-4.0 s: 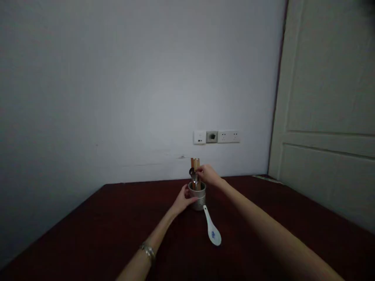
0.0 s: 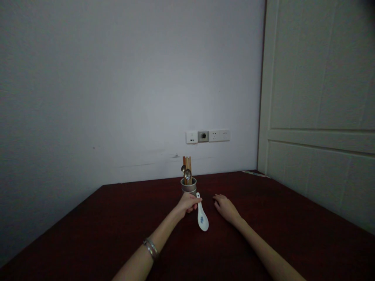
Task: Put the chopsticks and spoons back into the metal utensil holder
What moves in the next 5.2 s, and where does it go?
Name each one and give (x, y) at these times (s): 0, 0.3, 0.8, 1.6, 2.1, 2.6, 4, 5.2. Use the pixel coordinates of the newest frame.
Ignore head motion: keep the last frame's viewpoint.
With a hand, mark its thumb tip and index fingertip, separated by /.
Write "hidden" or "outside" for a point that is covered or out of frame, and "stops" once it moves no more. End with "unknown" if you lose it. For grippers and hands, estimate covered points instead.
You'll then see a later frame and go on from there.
white ceramic spoon with blue pattern: (202, 215) (198, 199) (191, 189) (191, 179) (194, 169) (195, 173) (190, 183) (191, 183)
left hand: (203, 198)/(197, 205) (200, 184)/(196, 193) (192, 176)/(191, 181) (186, 170)/(186, 177) (192, 179)/(193, 185) (188, 181)/(189, 195) (167, 185)/(168, 193) (169, 189)/(171, 197)
right hand: (216, 202)/(213, 198) (216, 202)/(212, 198) (207, 203)/(200, 202) (198, 185)/(197, 190) (199, 160)/(197, 162) (195, 160)/(195, 162) (190, 178)/(190, 179) (203, 183)/(203, 184)

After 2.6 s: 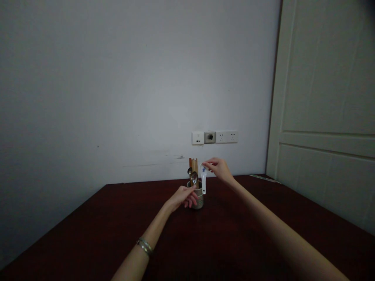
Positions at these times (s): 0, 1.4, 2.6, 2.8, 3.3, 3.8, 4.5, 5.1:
white ceramic spoon with blue pattern: (204, 176) (197, 187) stops
left hand: (196, 186)/(197, 200) (172, 187)/(173, 196) (174, 191)/(176, 200) (178, 194)/(179, 204) (179, 197)/(180, 206) (180, 199)/(179, 208) (183, 194)/(181, 196) (203, 199)/(192, 181)
right hand: (204, 163)/(203, 165) (197, 181)/(197, 183) (211, 187)/(211, 188) (212, 200)/(212, 198) (214, 206)/(213, 202) stops

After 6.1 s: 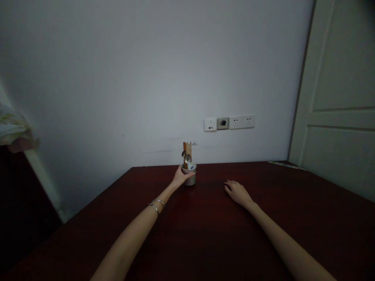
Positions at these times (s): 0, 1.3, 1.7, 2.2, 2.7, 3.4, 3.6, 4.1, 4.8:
white ceramic spoon with blue pattern: (192, 166) (192, 166) (192, 166) (192, 166) (192, 166) (192, 166) (192, 166) (139, 176) (139, 173)
metal utensil holder: (189, 175) (140, 184) stops
left hand: (193, 174)/(188, 166) (144, 182)/(138, 175) (143, 183)/(137, 175) (143, 186)/(137, 177) unknown
right hand: (226, 186)/(224, 184) (227, 189)/(226, 184) (227, 189)/(226, 184) (227, 190)/(227, 185) (219, 183)/(219, 181) (150, 164)/(149, 164) (142, 168)/(141, 169) (138, 174)/(139, 175) (140, 168)/(139, 169)

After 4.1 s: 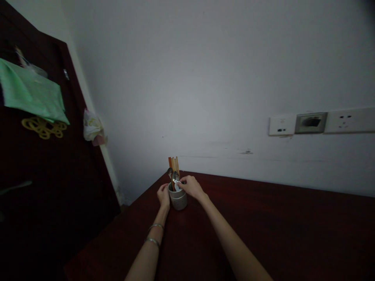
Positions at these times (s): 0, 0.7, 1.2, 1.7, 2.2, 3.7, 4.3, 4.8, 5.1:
white ceramic spoon with blue pattern: (178, 187) (178, 183) (194, 159) (195, 170) (183, 158) (204, 185) stops
long thin metal spoon: (170, 173) (170, 173) (170, 173) hidden hidden (170, 172) (171, 173) (165, 170) (162, 166)
left hand: (168, 185)/(169, 184) (169, 180)/(170, 178) (146, 167)/(147, 164) (197, 169)/(195, 176) (185, 160)/(184, 169) (172, 170)/(169, 169) (174, 174)/(172, 175) (163, 162)/(162, 162) (158, 153)/(157, 152)
right hand: (178, 183)/(178, 184) (180, 177)/(178, 177) (200, 151)/(197, 151) (196, 155)/(194, 160) (186, 177)/(185, 181) (203, 186)/(204, 192) (211, 182)/(211, 190) (208, 171)/(207, 172) (191, 168)/(189, 164)

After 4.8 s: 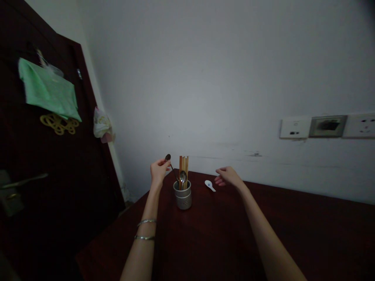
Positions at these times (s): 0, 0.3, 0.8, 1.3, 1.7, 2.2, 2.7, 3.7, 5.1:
long thin metal spoon: (173, 169) (172, 165) (176, 167) (176, 221) (175, 236) (176, 237) stops
shorter metal spoon: (183, 180) (183, 180) (183, 180) (183, 180) (183, 180) (183, 180) (183, 180) (183, 180) (181, 168)
left hand: (171, 161)/(169, 161) (168, 152)/(166, 150) (173, 151)/(172, 151) (157, 165)/(155, 160) (153, 195)/(150, 190) (155, 198)/(155, 195) (156, 199)/(157, 197) (184, 170)/(183, 168) (175, 156)/(176, 156)
right hand: (215, 172)/(214, 172) (199, 168)/(197, 164) (177, 180)/(178, 174) (182, 234)/(181, 227) (182, 246)/(180, 242) (183, 248)/(182, 246) (183, 249)/(182, 240) (210, 183)/(212, 191) (210, 187)/(210, 192)

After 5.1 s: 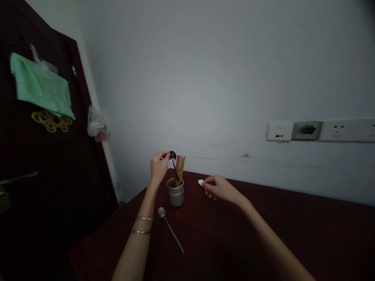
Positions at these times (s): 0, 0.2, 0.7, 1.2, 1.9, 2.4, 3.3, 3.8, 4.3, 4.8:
shorter metal spoon: (175, 167) (185, 171) (195, 194) (188, 200) (190, 203) stops
reddish-brown wooden chopstick: hidden hidden hidden (177, 171) (177, 171) (173, 170) (170, 168) (160, 154) (170, 167) (139, 198)
brown wooden chopstick: hidden hidden hidden (178, 171) (178, 171) (175, 170) (171, 168) (162, 154) (172, 170) (159, 231)
left hand: (170, 155)/(171, 155) (178, 154)/(179, 154) (184, 164)/(185, 163) (174, 170)/(175, 169) (180, 175)/(180, 175) (178, 172)/(178, 173) (175, 169)/(174, 170) (165, 150)/(164, 149) (173, 158)/(174, 159) (152, 191)/(146, 193)
right hand: (202, 184)/(202, 189) (196, 183)/(194, 179) (193, 193)/(193, 192) (187, 201)/(189, 201) (191, 203)/(192, 200) (194, 195)/(195, 197) (198, 190)/(198, 190) (192, 176)/(191, 176) (172, 184)/(172, 184) (165, 245)/(167, 243)

